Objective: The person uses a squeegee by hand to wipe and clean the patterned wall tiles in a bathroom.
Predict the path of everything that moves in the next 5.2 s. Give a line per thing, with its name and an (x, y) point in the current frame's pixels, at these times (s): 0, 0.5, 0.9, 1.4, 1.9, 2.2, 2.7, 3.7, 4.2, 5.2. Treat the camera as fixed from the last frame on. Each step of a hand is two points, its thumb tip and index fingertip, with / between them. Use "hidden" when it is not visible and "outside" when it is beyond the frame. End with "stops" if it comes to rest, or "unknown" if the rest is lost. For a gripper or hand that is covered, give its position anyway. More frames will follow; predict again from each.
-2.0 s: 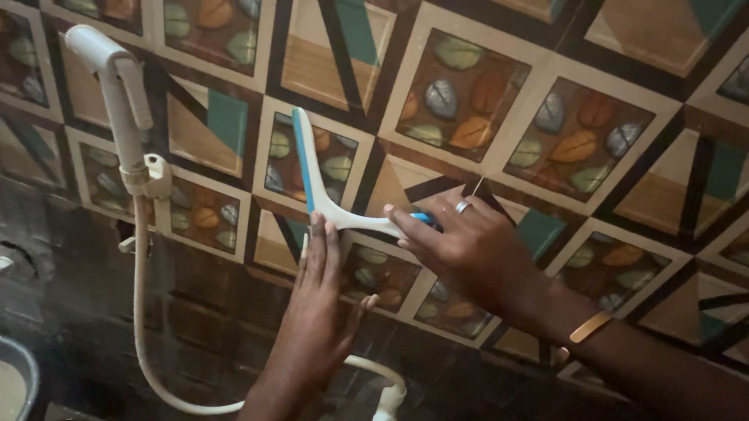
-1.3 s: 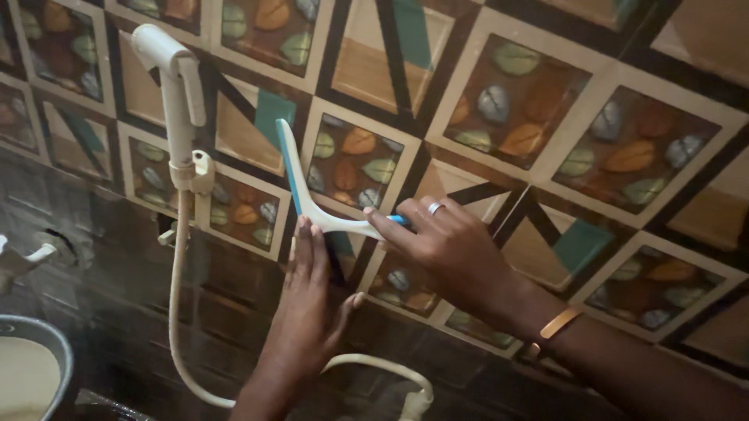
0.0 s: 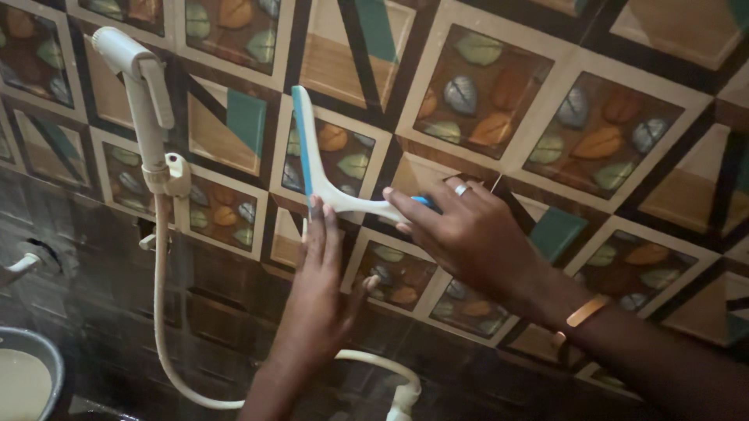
white and blue squeegee: (335, 200) (335, 224) (295, 224) (256, 201) (328, 201) (339, 223) (308, 225) (262, 196) (302, 204) (278, 193)
left hand: (374, 276)/(324, 204) (374, 299)/(323, 228) (331, 293)/(278, 224) (300, 268)/(242, 204) (361, 277)/(316, 203) (354, 305)/(329, 227) (325, 303)/(298, 228) (289, 280)/(254, 206) (315, 295)/(289, 219) (298, 261)/(260, 171)
right hand: (404, 230)/(391, 195) (401, 259)/(387, 222) (352, 251)/(346, 217) (316, 226)/(310, 193) (395, 237)/(386, 197) (401, 257)/(392, 220) (370, 255)/(362, 220) (318, 218)/(312, 186) (365, 233)/(358, 199) (356, 218)/(322, 178)

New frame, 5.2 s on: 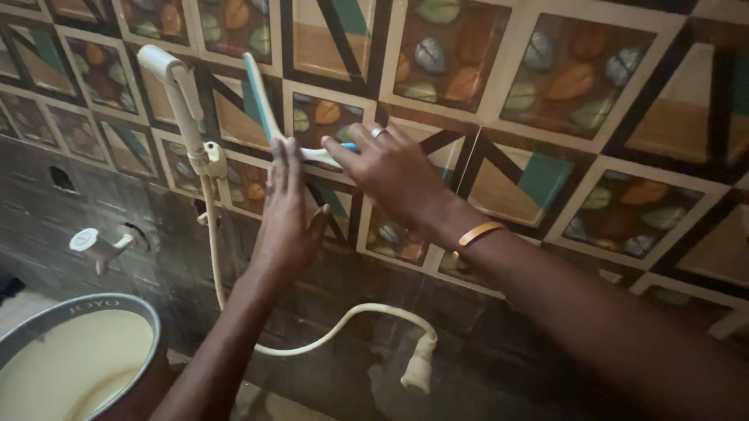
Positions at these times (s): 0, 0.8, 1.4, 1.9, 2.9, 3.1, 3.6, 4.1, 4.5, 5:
white and blue squeegee: (298, 152) (354, 199) (311, 197) (292, 191) (270, 180) (275, 180) (300, 163) (346, 172) (366, 202) (339, 209)
left hand: (323, 210)/(284, 136) (352, 261)/(349, 188) (309, 252)/(307, 186) (282, 250)/(284, 182) (274, 239)/(259, 166) (283, 242)/(262, 165) (298, 227)/(291, 145) (356, 239)/(333, 155) (376, 262)/(358, 188) (330, 271)/(333, 200)
right hand: (360, 167)/(327, 136) (416, 235)/(392, 193) (370, 232)/(347, 193) (345, 223)/(326, 190) (310, 213)/(299, 180) (315, 210)/(302, 176) (342, 200)/(333, 156) (400, 212)/(388, 168) (412, 243)/(406, 201) (390, 247)/(375, 208)

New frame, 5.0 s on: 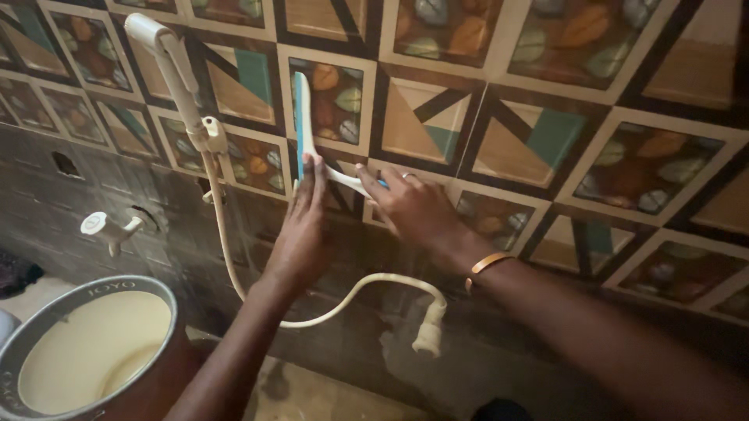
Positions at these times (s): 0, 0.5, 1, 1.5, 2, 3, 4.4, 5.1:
white and blue squeegee: (322, 170) (276, 151) (265, 125) (305, 118) (365, 118) (378, 169) (245, 135) (206, 124)
left hand: (320, 235)/(315, 160) (277, 211)/(265, 134) (275, 193)/(248, 108) (314, 195)/(293, 96) (354, 193)/(359, 93) (349, 238)/(374, 151) (254, 202)/(230, 119) (216, 179)/(184, 105)
right hand: (379, 206)/(360, 165) (325, 183)/(311, 146) (323, 157)/(295, 122) (364, 158)/(346, 117) (425, 173)/(415, 125) (432, 217)/(424, 179) (292, 173)/(280, 140) (251, 153)/(237, 120)

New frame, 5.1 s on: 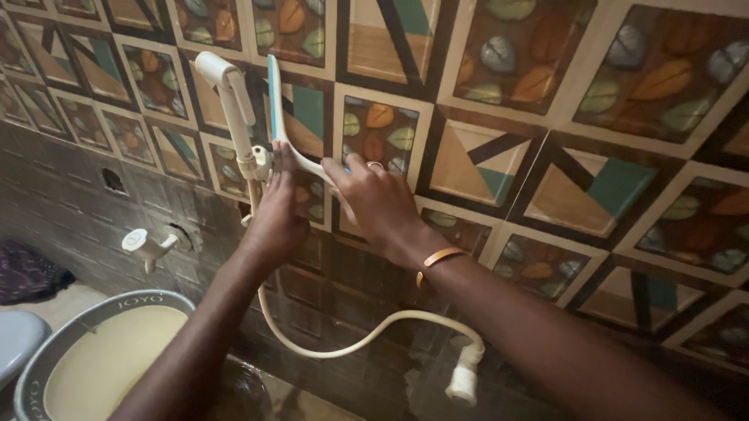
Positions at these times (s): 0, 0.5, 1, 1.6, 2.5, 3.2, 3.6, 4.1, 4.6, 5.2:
white and blue squeegee: (295, 159) (309, 137) (353, 104) (432, 127) (441, 198) (363, 183) (318, 166) (334, 146) (381, 157) (412, 185)
left hand: (292, 211)/(276, 139) (301, 208)/(289, 119) (359, 179)/(333, 76) (416, 211)/(439, 101) (420, 257)/(446, 176) (349, 249)/(357, 161) (321, 234)/(305, 149) (332, 208)/(323, 122) (364, 225)/(375, 132) (384, 260)/(404, 160)
right hand: (336, 192)/(327, 158) (352, 175)/(344, 138) (404, 157)/(401, 108) (487, 190)/(485, 136) (482, 247)/(481, 201) (404, 222)/(398, 183) (357, 198)/(347, 165) (377, 184)/(371, 145) (434, 206)/(432, 166) (465, 236)/(470, 194)

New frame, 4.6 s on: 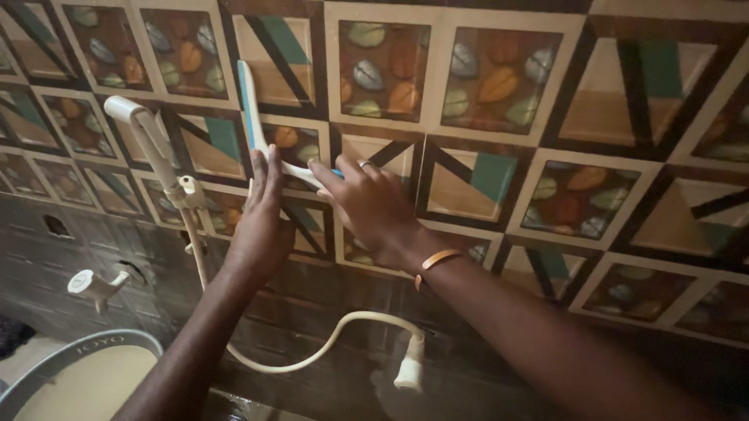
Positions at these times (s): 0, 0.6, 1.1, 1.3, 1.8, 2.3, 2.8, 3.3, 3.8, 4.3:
white and blue squeegee: (276, 164) (301, 181) (309, 185) (312, 188) (314, 192) (302, 189) (287, 186) (275, 180) (294, 168) (323, 162)
left hand: (277, 224)/(270, 145) (293, 248)/(293, 163) (305, 249)/(306, 163) (308, 259)/(305, 175) (321, 255)/(304, 201) (312, 262)/(294, 205) (305, 253)/(283, 200) (292, 246)/(272, 193) (313, 245)/(286, 184) (349, 248)/(326, 187)
right hand: (322, 197)/(314, 165) (347, 216)/(344, 182) (358, 219)/(354, 184) (375, 225)/(352, 188) (383, 213)/(353, 189) (355, 210)/(334, 179) (341, 197)/(319, 184) (329, 194)/(310, 183) (351, 174)/(333, 159) (385, 162)/(363, 137)

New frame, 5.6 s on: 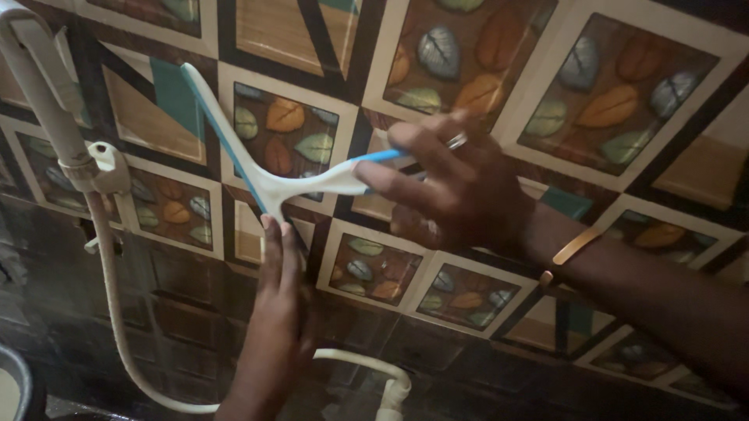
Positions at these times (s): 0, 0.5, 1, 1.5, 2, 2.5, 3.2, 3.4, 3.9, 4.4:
white and blue squeegee: (279, 188) (251, 196) (256, 196) (256, 187) (240, 197) (236, 197) (239, 199) (227, 200) (211, 197) (232, 197)
left hand: (306, 296)/(282, 222) (283, 296)/(252, 225) (285, 290)/(251, 223) (298, 301)/(252, 218) (269, 299)/(237, 223) (274, 295)/(233, 223) (275, 298)/(235, 222) (267, 301)/(225, 226) (249, 293)/(207, 221) (271, 296)/(224, 220)
right hand: (382, 179)/(365, 165) (373, 199)/(338, 187) (377, 224)/(354, 202) (372, 200)/(354, 176) (370, 195)/(329, 192) (367, 211)/(322, 203) (362, 209)/(351, 196) (364, 198)/(328, 192) (361, 203)/(341, 194) (356, 216)/(370, 203)

